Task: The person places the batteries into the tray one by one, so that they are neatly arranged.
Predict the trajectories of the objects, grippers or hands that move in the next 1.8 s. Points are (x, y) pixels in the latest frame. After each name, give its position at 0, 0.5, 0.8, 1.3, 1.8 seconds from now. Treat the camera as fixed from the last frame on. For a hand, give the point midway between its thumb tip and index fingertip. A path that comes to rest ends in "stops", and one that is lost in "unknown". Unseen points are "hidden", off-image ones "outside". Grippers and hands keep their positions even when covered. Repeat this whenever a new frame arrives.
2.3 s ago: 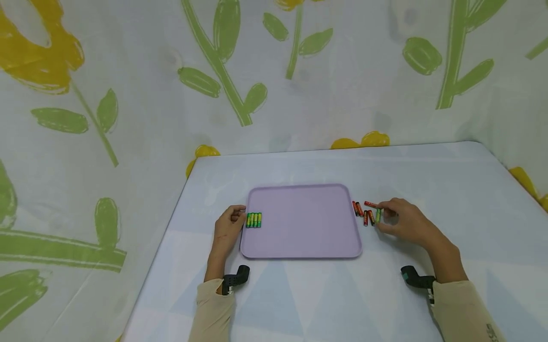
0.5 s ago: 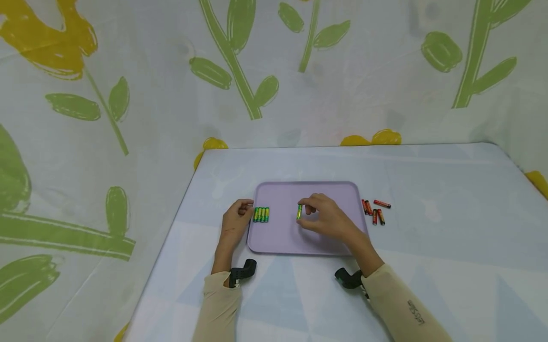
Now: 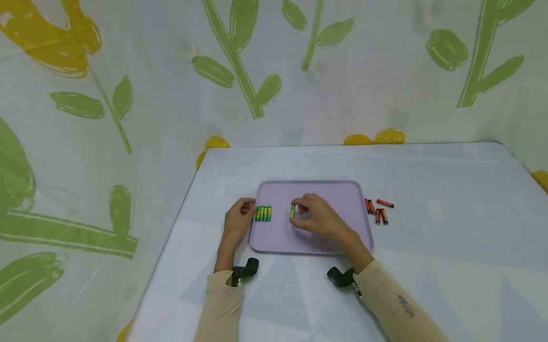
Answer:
green and yellow battery: (292, 212) (285, 213) (282, 213) (276, 214) (273, 213)
right hand: (290, 216) (283, 217) (279, 217) (274, 217) (271, 216)

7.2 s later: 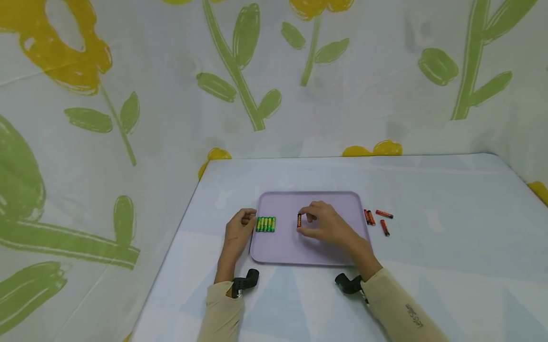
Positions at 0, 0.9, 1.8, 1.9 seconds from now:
red and black battery: (299, 220) (282, 223) (278, 223) (277, 223)
right hand: (297, 226) (280, 227) (277, 226) (279, 223)

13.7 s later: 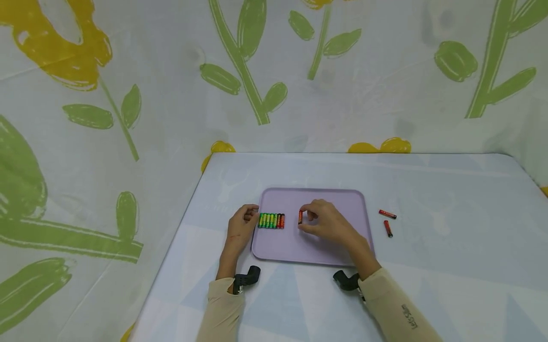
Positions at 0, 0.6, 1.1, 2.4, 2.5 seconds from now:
red and black battery: (301, 218) (293, 219) (289, 221) stops
right hand: (298, 223) (290, 226) (286, 226) (343, 206) (350, 209)

